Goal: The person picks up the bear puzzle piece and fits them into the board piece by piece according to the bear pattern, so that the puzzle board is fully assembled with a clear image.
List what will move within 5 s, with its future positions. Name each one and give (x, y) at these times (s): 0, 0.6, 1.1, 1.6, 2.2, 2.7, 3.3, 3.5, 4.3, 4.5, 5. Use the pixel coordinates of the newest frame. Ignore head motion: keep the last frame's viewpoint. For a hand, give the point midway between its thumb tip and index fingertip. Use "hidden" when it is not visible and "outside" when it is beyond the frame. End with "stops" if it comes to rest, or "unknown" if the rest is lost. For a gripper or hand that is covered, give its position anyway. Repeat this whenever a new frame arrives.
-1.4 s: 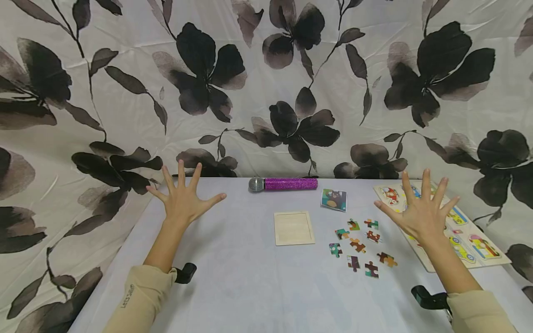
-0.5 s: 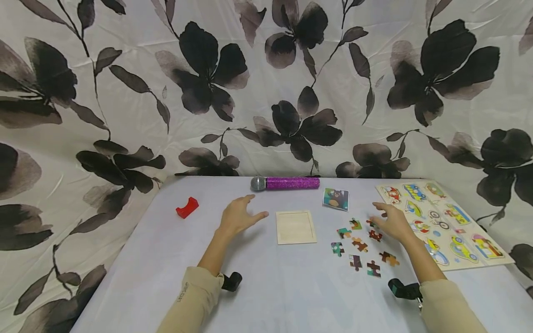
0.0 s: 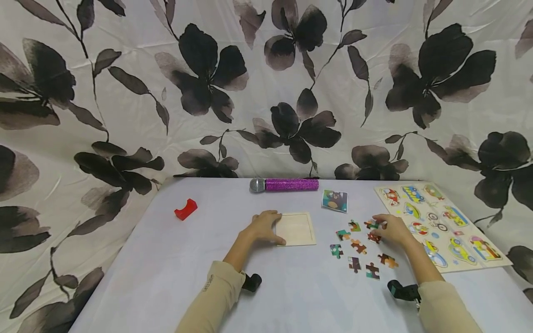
teal and dark brown jigsaw piece: (371, 225) (372, 221) (360, 212) (340, 208) (309, 211) (309, 209) (309, 210) (310, 210) (300, 210) (295, 212) (288, 217)
right hand: (363, 224) (364, 218) (355, 207) (333, 205) (303, 208) (303, 204) (302, 207) (302, 206) (293, 207) (290, 209) (283, 217)

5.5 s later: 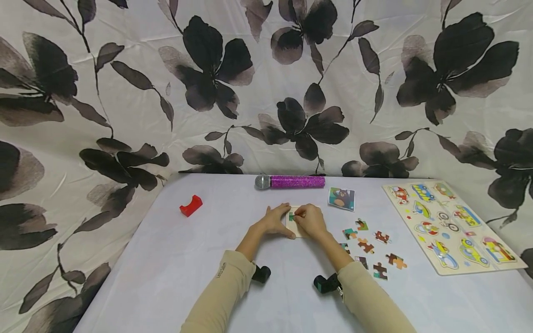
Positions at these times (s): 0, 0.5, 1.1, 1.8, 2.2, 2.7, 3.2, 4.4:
green and brown jigsaw piece: (361, 225) (361, 225) (361, 225) (362, 224) (362, 223) (363, 222) (363, 214) (327, 200)
right hand: (287, 216) (296, 211) (350, 220) (349, 223) (349, 224) (350, 223) (354, 207) (324, 195)

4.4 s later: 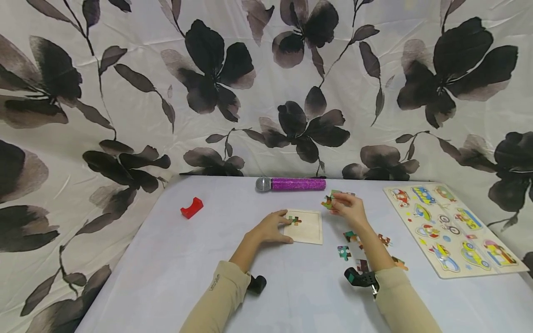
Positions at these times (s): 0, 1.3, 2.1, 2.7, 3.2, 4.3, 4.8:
green and brown jigsaw piece: (328, 203) (319, 200) (303, 204) (293, 210) stops
right hand: (324, 198) (310, 196) (296, 199) (284, 206) (284, 207) (284, 210) (285, 212)

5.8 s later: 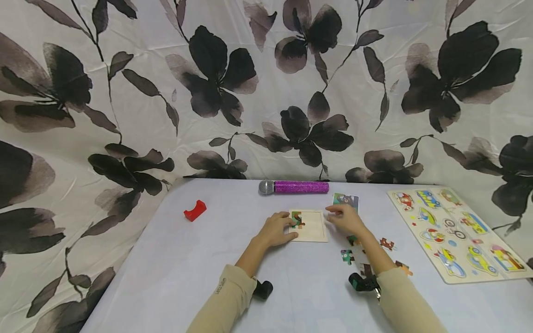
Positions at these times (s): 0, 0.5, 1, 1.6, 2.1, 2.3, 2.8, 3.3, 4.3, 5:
teal and orange jigsaw piece: (352, 240) (353, 239) (352, 236) (339, 203) (331, 202) (328, 204) (323, 208) (301, 230) (296, 231) (297, 232)
right hand: (318, 212) (341, 233) (344, 235) (334, 203) (324, 197) (322, 198) (315, 204) (294, 225) (287, 232) (288, 233)

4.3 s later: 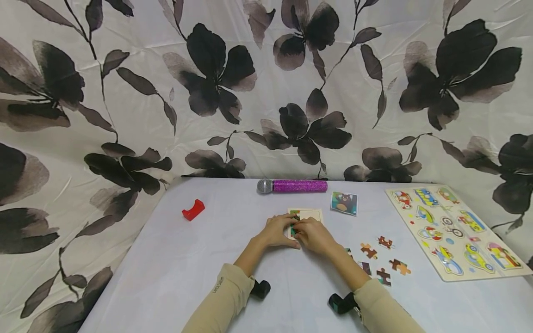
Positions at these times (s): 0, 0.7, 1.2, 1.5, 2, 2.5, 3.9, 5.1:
teal and purple jigsaw piece: (348, 252) (348, 252) (348, 252) (348, 252) (348, 252) hidden (333, 218) (319, 212)
right hand: (286, 231) (286, 232) (285, 230) (285, 231) (286, 231) (292, 231) (323, 215) (313, 210)

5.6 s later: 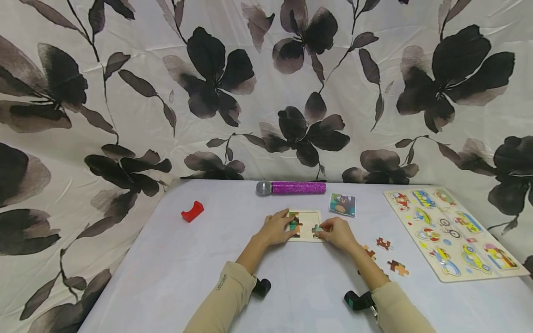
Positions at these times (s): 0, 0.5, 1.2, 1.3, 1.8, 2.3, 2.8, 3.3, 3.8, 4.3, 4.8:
reddish-brown jigsaw piece: (383, 243) (383, 243) (383, 243) (383, 243) (384, 243) (386, 242) (351, 210) (334, 204) (320, 208) (305, 215) (301, 215)
right hand: (310, 229) (306, 229) (313, 234) (317, 234) (365, 232) (368, 235) (346, 205) (328, 199) (312, 201) (301, 209) (295, 210)

